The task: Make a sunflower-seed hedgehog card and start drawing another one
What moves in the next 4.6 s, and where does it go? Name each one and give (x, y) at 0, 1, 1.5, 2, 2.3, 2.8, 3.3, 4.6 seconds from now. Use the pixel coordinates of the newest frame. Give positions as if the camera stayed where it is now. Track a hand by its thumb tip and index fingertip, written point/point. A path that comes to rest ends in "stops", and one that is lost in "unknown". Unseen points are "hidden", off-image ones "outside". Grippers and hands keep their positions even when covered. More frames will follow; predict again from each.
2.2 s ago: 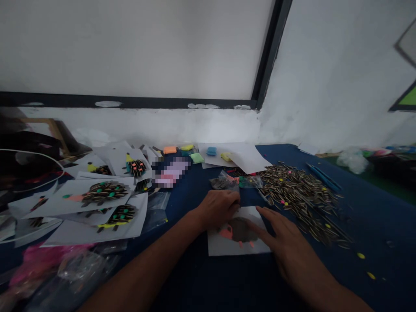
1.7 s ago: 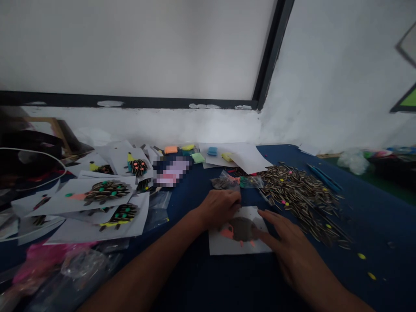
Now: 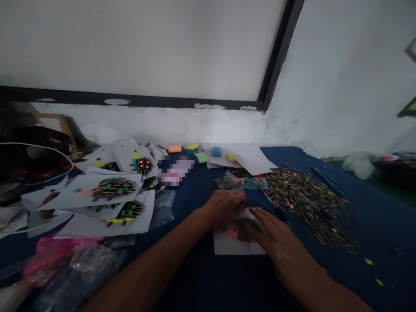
right hand: (263, 238)/(242, 223) (265, 251)/(249, 233) (270, 242)/(248, 226) (271, 251)/(246, 232) (277, 254)/(256, 237) (278, 241)/(252, 224) (265, 233)/(243, 220) (267, 250)/(245, 232)

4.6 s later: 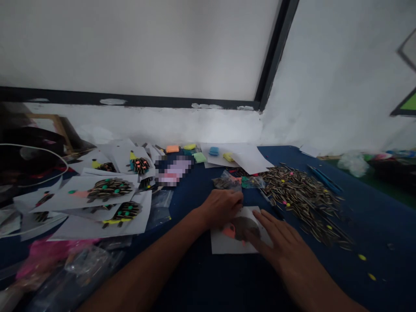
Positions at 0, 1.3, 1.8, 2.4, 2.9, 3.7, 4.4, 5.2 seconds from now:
white card with clay hedgehog: (241, 231) (241, 231) (241, 231) (241, 231) (241, 231) (242, 230) (240, 233) (240, 222)
left hand: (240, 205)/(238, 206) (239, 204)/(239, 205) (240, 204)/(238, 205) (240, 204)/(238, 206) (239, 205)/(239, 206) (231, 193)/(240, 194) (235, 203)/(230, 202) (225, 181)/(232, 184)
right hand: (264, 248)/(242, 231) (286, 243)/(254, 225) (275, 232)/(246, 217) (284, 245)/(253, 226) (289, 249)/(256, 230) (260, 206)/(257, 211) (261, 206)/(260, 213) (259, 198)/(255, 198)

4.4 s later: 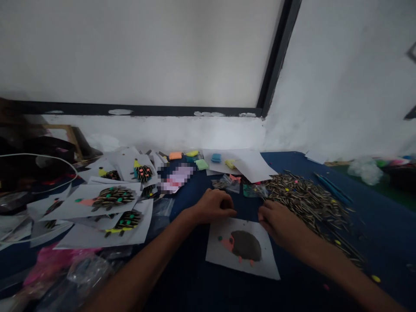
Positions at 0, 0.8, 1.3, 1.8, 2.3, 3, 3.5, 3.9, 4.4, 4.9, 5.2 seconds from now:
white card with clay hedgehog: (240, 245) (241, 233) (241, 233) (241, 233) (241, 233) (241, 235) (243, 239) stops
left hand: (236, 213)/(231, 212) (226, 190)/(233, 193) (227, 190)/(229, 188) (221, 185)/(225, 187) (222, 190)/(228, 189) (232, 202)/(229, 207) (236, 206)/(229, 211) (239, 210)/(234, 213) stops
right hand: (263, 216)/(262, 224) (261, 208)/(257, 208) (266, 205)/(258, 202) (272, 198)/(273, 207) (282, 194)/(287, 206) (279, 198)/(272, 198) (275, 192)/(273, 198) (275, 186)/(274, 193) (274, 192)/(271, 197) (286, 194)/(276, 192) (279, 201)/(268, 197)

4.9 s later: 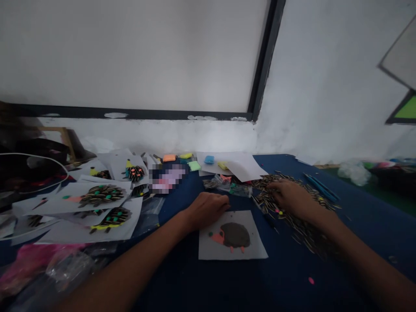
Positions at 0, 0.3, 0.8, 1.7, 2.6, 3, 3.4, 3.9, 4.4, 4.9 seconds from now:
striped sunflower seed: hidden hidden (258, 202) (257, 193) (228, 216) (224, 222) stops
right hand: (274, 192)/(266, 191) (268, 198)/(258, 195) (264, 202)/(258, 204) (263, 195)/(260, 198) (230, 215)/(222, 218) (226, 220)/(222, 225) (228, 218)/(221, 225) (228, 219)/(221, 227) (233, 211)/(224, 212) (262, 191)/(268, 198)

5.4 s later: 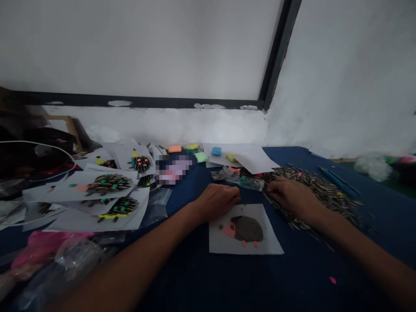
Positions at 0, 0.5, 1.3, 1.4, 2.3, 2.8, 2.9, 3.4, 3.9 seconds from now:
striped sunflower seed: hidden hidden (246, 210) (248, 210) (237, 221) stops
right hand: (271, 191)/(266, 194) (274, 190)/(267, 190) (250, 207)/(245, 212) (252, 208)/(247, 214) (243, 219)/(239, 225) (243, 222)/(238, 224) (245, 223)/(237, 224) (243, 220)/(242, 224) unknown

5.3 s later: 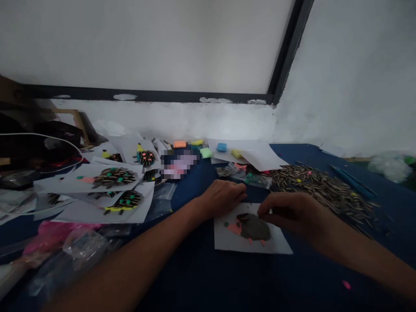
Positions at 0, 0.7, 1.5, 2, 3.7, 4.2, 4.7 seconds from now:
striped sunflower seed: (260, 217) (245, 221) stops
right hand: (262, 214)/(257, 220) (251, 222)/(241, 225) (245, 223)/(243, 226) (290, 185)/(284, 187) (286, 190)/(282, 193) (283, 185)/(283, 190) (282, 187)/(282, 192)

